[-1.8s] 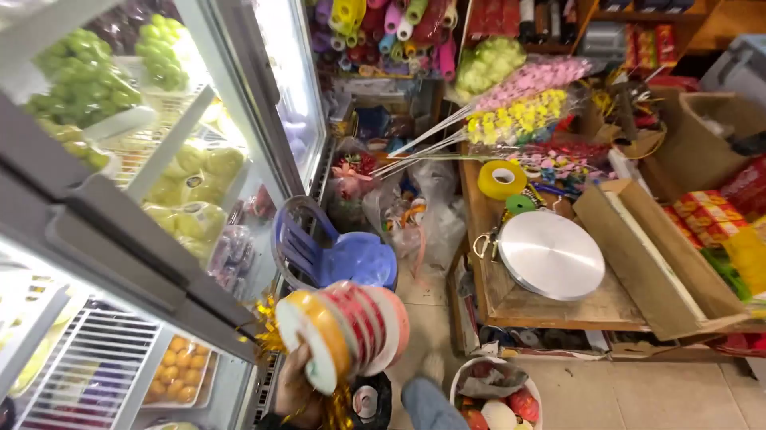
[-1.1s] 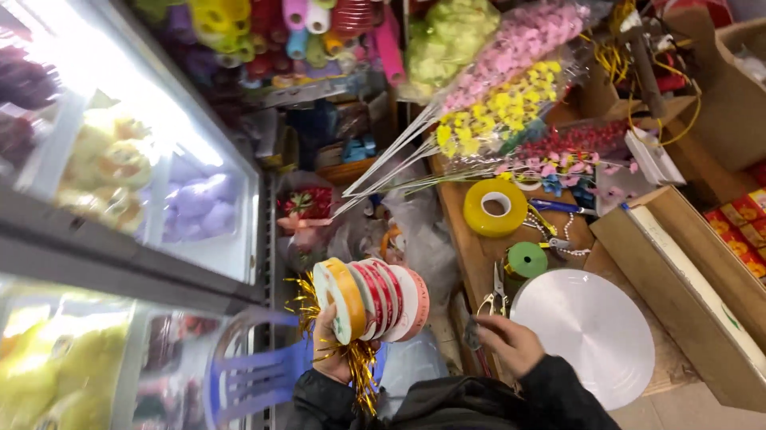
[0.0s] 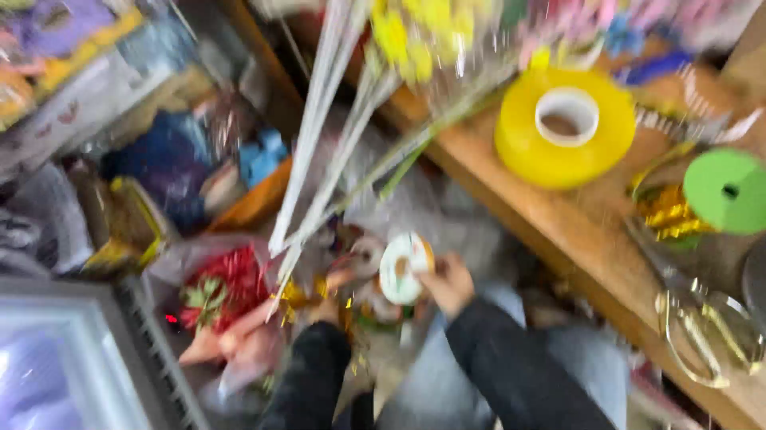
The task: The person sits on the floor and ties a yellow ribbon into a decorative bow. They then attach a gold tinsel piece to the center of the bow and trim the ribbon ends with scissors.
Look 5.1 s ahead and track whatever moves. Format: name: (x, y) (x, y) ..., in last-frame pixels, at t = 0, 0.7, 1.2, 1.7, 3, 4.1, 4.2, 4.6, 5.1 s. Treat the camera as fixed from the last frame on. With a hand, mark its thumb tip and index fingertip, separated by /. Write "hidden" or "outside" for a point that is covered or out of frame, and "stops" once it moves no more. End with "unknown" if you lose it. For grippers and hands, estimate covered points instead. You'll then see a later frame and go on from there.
yellow ribbon spool: (406, 268) (522, 390) (521, 396) (528, 408) (512, 429) outside outside outside outside
gold tinsel piece: (314, 299) (345, 299) stops
loose pink printed ribbon: (427, 278) (427, 278) (427, 278) (427, 287) (349, 275) stops
left hand: (328, 319)/(318, 300) (369, 311)/(371, 320) (395, 371)/(397, 368) (433, 335)/(434, 299) outside/(483, 369) outside outside outside outside
right hand: (409, 269)/(425, 263) (550, 417)/(565, 425) (555, 423)/(562, 423) outside/(559, 428) outside/(565, 421) outside outside outside outside

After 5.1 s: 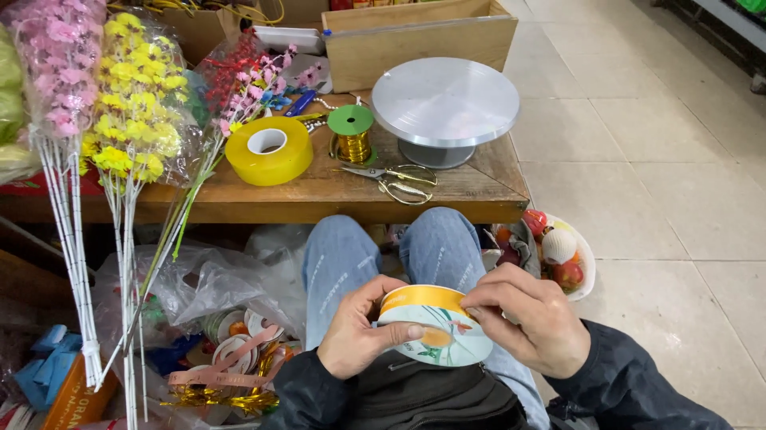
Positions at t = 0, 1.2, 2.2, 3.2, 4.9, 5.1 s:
yellow ribbon spool: (433, 325) (431, 339) (424, 330) (337, 301) (307, 366) (338, 361)
left hand: (421, 331)/(414, 298) (418, 348)/(412, 313) (406, 322)/(405, 298) (314, 293)/(319, 277) (294, 357)/(291, 333) (324, 371)/(324, 334)
right hand: (476, 311)/(462, 300) (476, 311)/(468, 307) (502, 288)/(494, 290) (489, 219)/(492, 184) unknown

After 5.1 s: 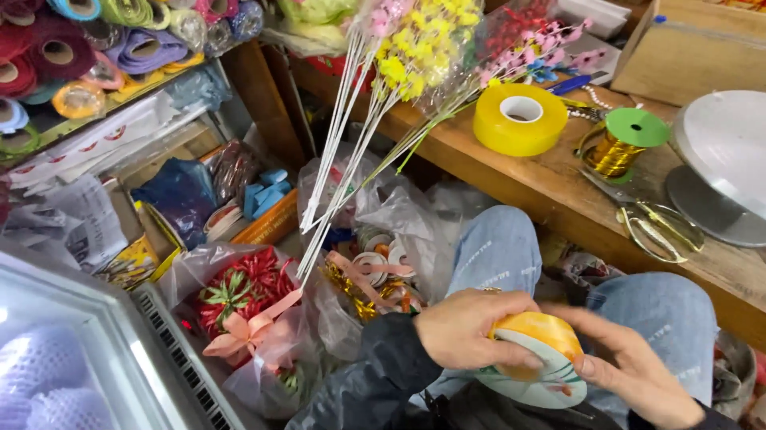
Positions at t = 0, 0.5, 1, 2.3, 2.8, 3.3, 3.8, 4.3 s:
yellow ribbon spool: (534, 360) (438, 314) (370, 235) hidden hidden hidden hidden hidden
yellow satin ribbon: hidden (585, 303) (641, 318) (757, 318) (709, 319) (697, 311) (691, 315) (695, 319)
left hand: (536, 364)/(539, 328) (441, 322)/(442, 287) (365, 240)/(363, 210) (703, 329)/(701, 310) (719, 342)/(709, 337) (689, 319)/(672, 317) (680, 317)/(670, 313) (677, 320)/(672, 314)
right hand: (575, 359)/(539, 311) (638, 293)/(638, 315) outside outside (755, 274)/(727, 243) (698, 325)/(684, 317) (694, 320)/(687, 330) (689, 327)/(681, 323)

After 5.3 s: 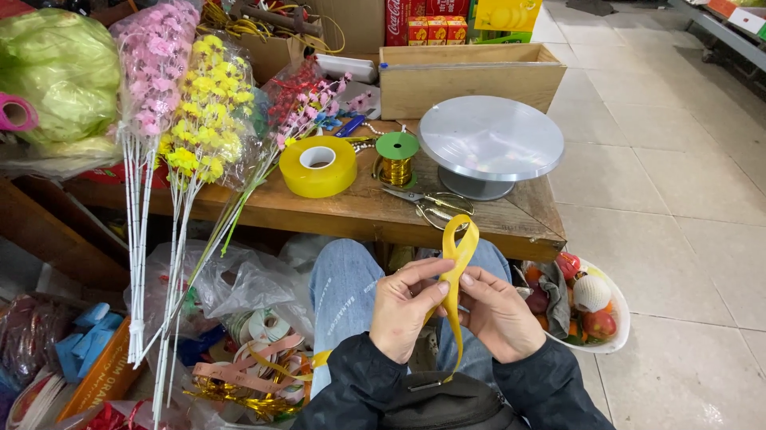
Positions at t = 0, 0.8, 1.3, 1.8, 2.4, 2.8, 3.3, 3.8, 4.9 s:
yellow satin ribbon: (455, 272) (454, 279) (453, 275) (457, 281) (459, 283) (459, 285) (459, 282) (459, 284) (458, 290)
right hand: (464, 278)/(451, 279) (459, 286)/(448, 284) (459, 284)/(456, 285) (455, 285)/(445, 274) (454, 284)/(447, 284) (455, 286)/(450, 293) (455, 283)/(451, 290) (456, 286)/(444, 285) (464, 294)/(458, 289)

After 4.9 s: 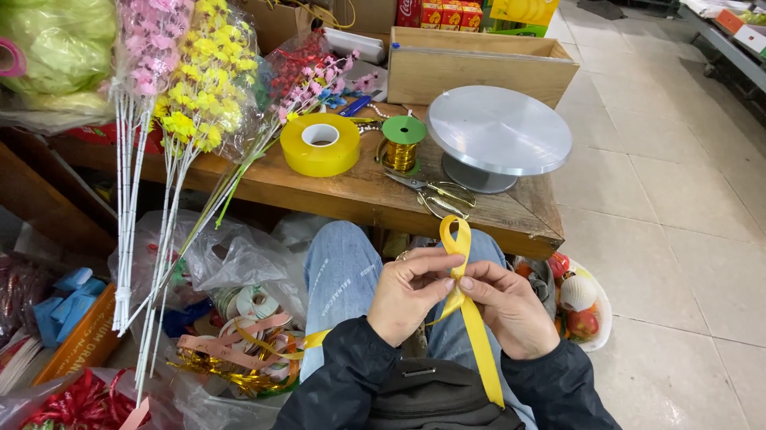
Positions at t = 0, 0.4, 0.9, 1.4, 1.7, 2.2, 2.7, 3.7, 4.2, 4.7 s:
yellow satin ribbon: (460, 277) (463, 280) (469, 285) (466, 279) (471, 280) (544, 250) (503, 278) (443, 295) stops
left hand: (455, 283)/(461, 260) (456, 287)/(467, 263) (465, 288)/(473, 260) (455, 286)/(473, 263) (455, 287)/(460, 250) (396, 310)/(406, 292) (416, 268)/(424, 262) (436, 300)/(438, 268) (433, 300)/(436, 265) (435, 304)/(443, 269)
right hand: (465, 282)/(459, 277) (464, 284)/(457, 272) (463, 287)/(457, 283) (465, 283)/(453, 267) (472, 275)/(466, 271) (562, 243)/(560, 238) (504, 268)/(500, 267) (441, 289)/(433, 283) (437, 290)/(431, 276) (438, 293)/(429, 277)

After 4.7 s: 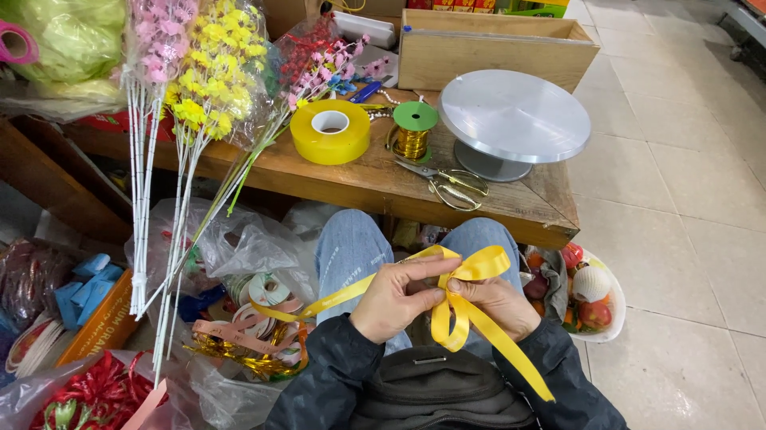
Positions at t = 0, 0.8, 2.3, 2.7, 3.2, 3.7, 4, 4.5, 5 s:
yellow satin ribbon: (455, 287) (463, 295) (493, 259) (500, 260) (506, 267) (512, 252) (485, 258) (461, 270) (462, 272)
left hand: (447, 292)/(454, 257) (459, 300)/(473, 263) (428, 265)/(441, 241) (412, 279)/(424, 236) (387, 258)/(396, 249) (413, 257)/(427, 234) (440, 275)/(458, 242) (446, 289)/(452, 245) (445, 290)/(458, 249)
right hand: (449, 282)/(439, 265) (453, 299)/(447, 280) (488, 255)/(471, 240) (492, 263)/(486, 250) (495, 271)/(492, 261) (515, 246)/(506, 236) (479, 258)/(478, 248) (457, 272)/(451, 253) (455, 273)/(451, 256)

